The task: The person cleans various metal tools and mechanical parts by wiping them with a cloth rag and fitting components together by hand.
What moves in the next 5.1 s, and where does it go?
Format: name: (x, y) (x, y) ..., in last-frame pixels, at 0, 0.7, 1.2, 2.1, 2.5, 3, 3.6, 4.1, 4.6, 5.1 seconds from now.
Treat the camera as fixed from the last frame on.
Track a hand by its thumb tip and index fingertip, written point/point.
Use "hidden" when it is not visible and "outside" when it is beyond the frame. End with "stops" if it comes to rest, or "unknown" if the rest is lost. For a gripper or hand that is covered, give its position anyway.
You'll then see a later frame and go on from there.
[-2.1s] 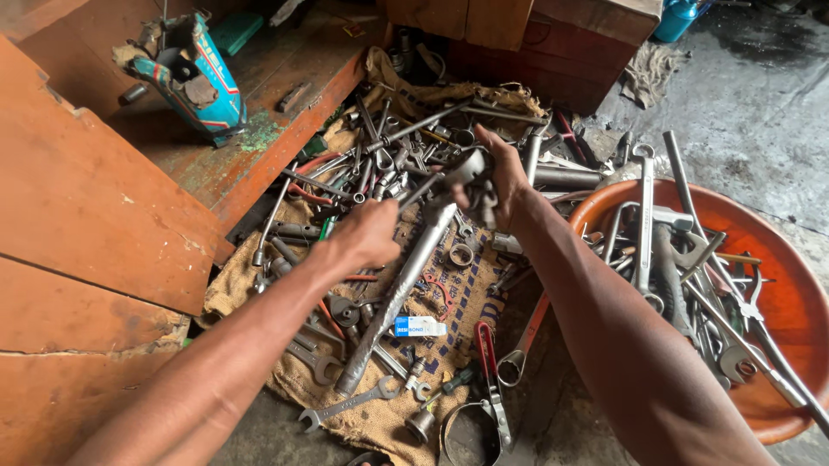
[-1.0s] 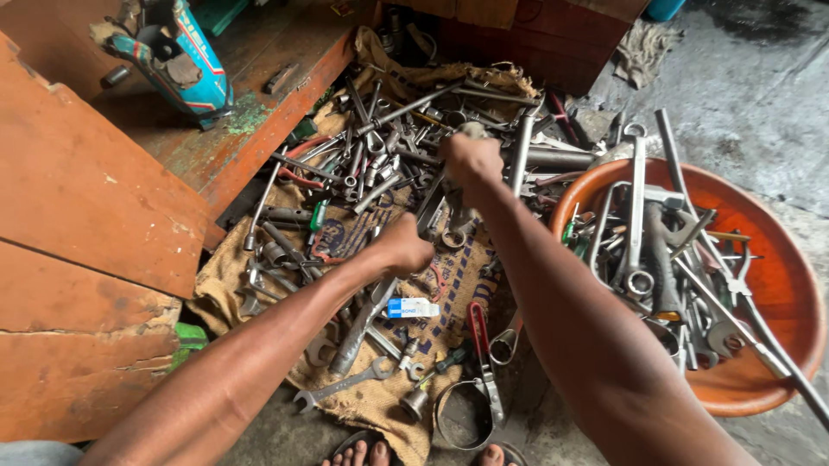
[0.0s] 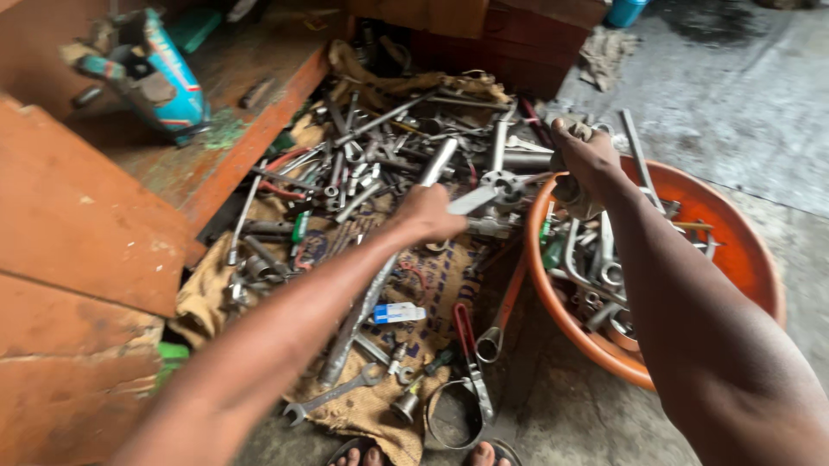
grey cloth rag: (574, 175) (512, 202) (469, 249) (470, 264) (448, 203) (433, 228) (446, 201) (449, 208) (450, 212) (449, 246)
flat steel wrench with round holed disc: (490, 192) (603, 222) stops
small steel tool: hidden hidden hidden hidden (416, 229) hidden hidden (431, 207) (431, 232) (429, 220)
left hand: (453, 224)/(440, 216) (434, 224)/(439, 217) (390, 255)/(397, 249) (394, 260)/(396, 255) (406, 219)/(428, 219) (400, 197)/(434, 224) (416, 196)/(448, 207) (438, 221)/(454, 234) (432, 240)/(430, 253) (423, 228)/(422, 225)
right hand: (555, 121)/(560, 160) (492, 205)/(497, 183) (473, 251)/(477, 249) (456, 266)/(470, 266) (430, 200)/(435, 189) (432, 241)/(429, 232) (435, 204)/(442, 225) (445, 211)/(439, 197) (451, 222)/(445, 205) (454, 211)/(439, 209)

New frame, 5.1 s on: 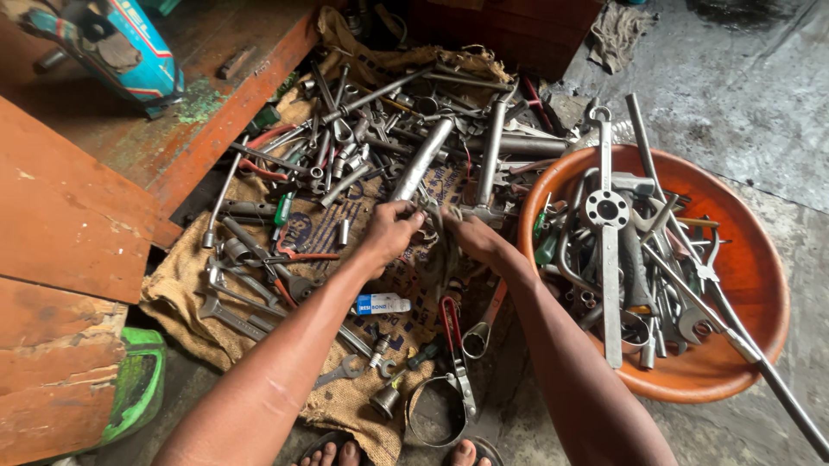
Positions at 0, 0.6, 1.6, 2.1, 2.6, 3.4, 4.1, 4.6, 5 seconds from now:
grey cloth rag: (443, 239) (443, 210) (465, 219) (442, 232) (463, 262) (463, 260) (455, 246) (432, 227) (446, 235)
small steel tool: (422, 211) (426, 214) (421, 210) (429, 203) (429, 217) (430, 240) (430, 246) (401, 217) (412, 206)
left hand: (416, 220)/(415, 216) (424, 232)/(436, 225) (423, 215)/(435, 217) (423, 212)/(428, 203) (457, 230)/(453, 233) (436, 232)/(446, 232) (436, 227)/(451, 239) (407, 185)/(401, 204) (415, 211)/(413, 222)
right hand: (449, 203)/(434, 199) (444, 200)/(437, 185) (475, 182)/(478, 188) (446, 202)/(443, 201) (450, 203)/(448, 203) (448, 196)/(451, 195) (441, 190)/(441, 188) (435, 192)/(428, 189) (422, 201)/(420, 190)

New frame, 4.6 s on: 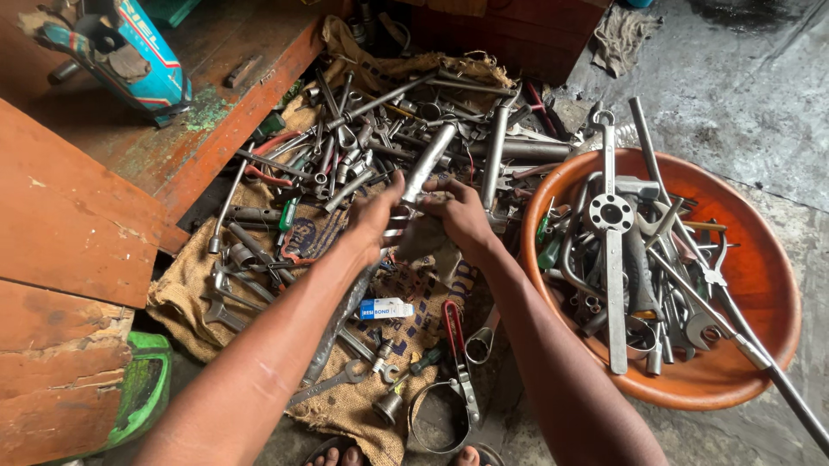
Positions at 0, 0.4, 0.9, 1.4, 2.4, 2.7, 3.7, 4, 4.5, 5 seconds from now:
grey cloth rag: (430, 233) (444, 240) (442, 228) (441, 233) (371, 207) (385, 217) (385, 222) (392, 221) (393, 218) (409, 228)
small steel tool: (399, 223) (411, 212) (419, 228) (466, 199) hidden hidden hidden hidden hidden hidden
small dark metal part: hidden hidden hidden hidden hidden (439, 251) (406, 223) (412, 223) (407, 218) (428, 214)
left hand: (404, 191)/(399, 210) (414, 217)/(412, 227) (406, 227)/(407, 229) (458, 202)/(458, 216) (357, 173)/(379, 183) (359, 206)/(376, 199) (374, 217)/(392, 213) (377, 225)/(389, 216) (390, 214)/(394, 209) (392, 229)/(398, 224)
right hand: (432, 198)/(426, 195) (419, 207)/(418, 196) (441, 228)/(431, 221) (432, 235)/(427, 232) (449, 270)/(451, 268) (438, 260)/(441, 259) (395, 234)/(407, 216) (406, 223)/(409, 235) (406, 225)/(406, 203) (432, 224)/(423, 210)

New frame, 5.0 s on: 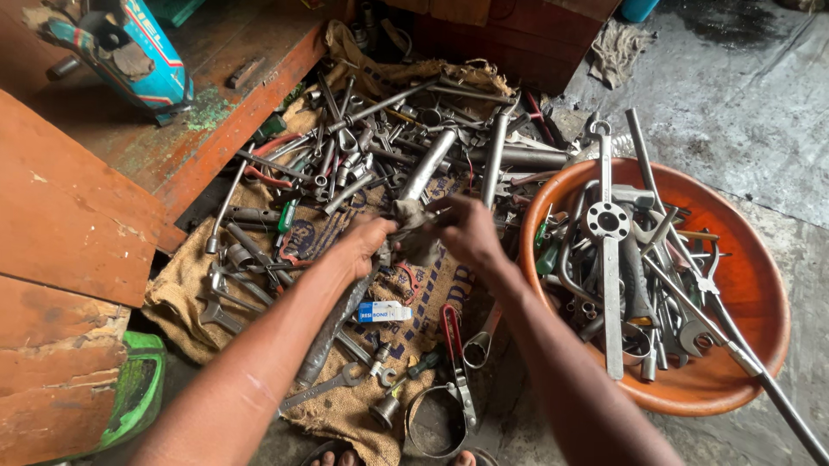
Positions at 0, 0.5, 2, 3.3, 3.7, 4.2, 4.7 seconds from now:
grey cloth rag: (411, 230) (414, 233) (361, 199) (404, 187) (365, 166) (317, 172) (396, 215)
heavy steel T-handle socket tool: (494, 166) (494, 166) (494, 166) (386, 174) (382, 181) (387, 191) (453, 204)
small dark metal part: (430, 217) (455, 238) hidden hidden hidden hidden hidden
left hand: (394, 231)/(399, 226) (406, 199)/(419, 212) (333, 165)/(347, 171) (434, 165)/(444, 177) (366, 140)/(377, 150) (301, 137)/(314, 146) (408, 168)/(409, 185)
right hand: (434, 227)/(425, 213) (449, 240)/(445, 234) (516, 202)/(497, 198) (433, 241)/(418, 198) (416, 229)/(410, 199) (455, 221)/(437, 206) (468, 143)/(465, 156)

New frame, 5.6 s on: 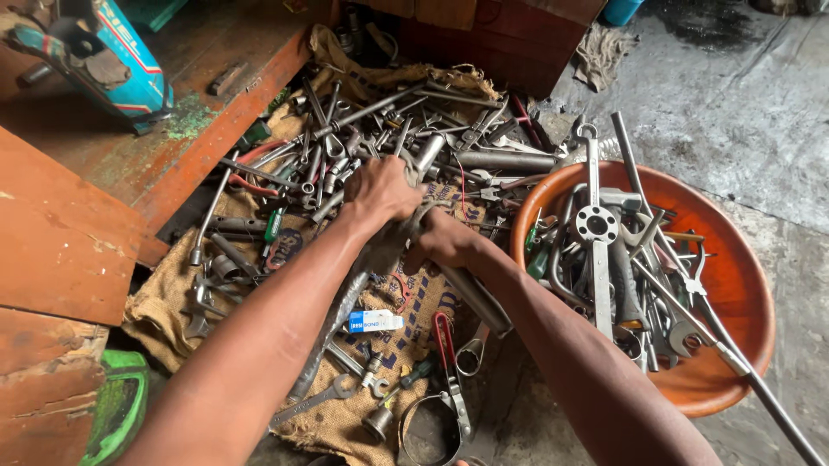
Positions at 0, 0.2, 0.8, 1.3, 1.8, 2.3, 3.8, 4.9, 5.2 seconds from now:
grey cloth rag: (399, 214) (411, 211) (406, 221) (400, 227) (398, 237) (334, 198) (258, 189) (324, 238) (323, 240)
heavy steel T-handle socket tool: (447, 265) (466, 273) (491, 261) (500, 274) (438, 237) (564, 229) (618, 246) stops
steel ring spanner: hidden hidden hidden hidden hidden hidden hidden (344, 184) (330, 202)
left hand: (419, 188)/(404, 187) (431, 198)/(421, 196) (416, 198)/(406, 196) (414, 200)/(409, 215) (414, 208)/(421, 219) (358, 157)/(355, 179) (206, 166)/(235, 153) (319, 213)/(331, 212) (313, 211)/(316, 214)
right hand: (408, 267)/(404, 249) (420, 266)/(414, 247) (437, 237)/(441, 237) (444, 253)/(441, 245) (427, 256)/(428, 250) (527, 217)/(521, 203) (385, 169)/(390, 175) (340, 209)/(336, 176) (324, 215)/(329, 202)

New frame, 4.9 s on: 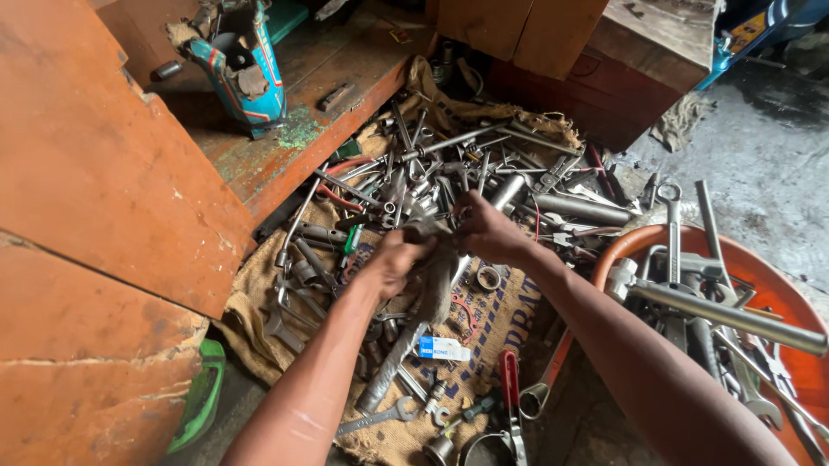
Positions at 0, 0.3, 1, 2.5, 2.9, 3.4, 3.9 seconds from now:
grey cloth rag: (433, 265) (428, 266) (417, 263) (409, 250) (411, 270) (400, 262) (385, 223)
steel ring spanner: (459, 217) (441, 232) (426, 239) (434, 214) (434, 226) (438, 241) (605, 175)
left hand: (432, 242)/(442, 242) (424, 238)/(426, 241) (413, 234)/(415, 245) (384, 228)/(389, 227) (411, 248)/(417, 245) (401, 235)/(394, 238) (358, 185)/(380, 183)
right hand: (453, 241)/(450, 209) (436, 244)/(440, 232) (435, 251)/(429, 236) (465, 199)/(460, 208) (459, 208)/(460, 215) (472, 234)/(464, 240) (639, 176)/(634, 174)

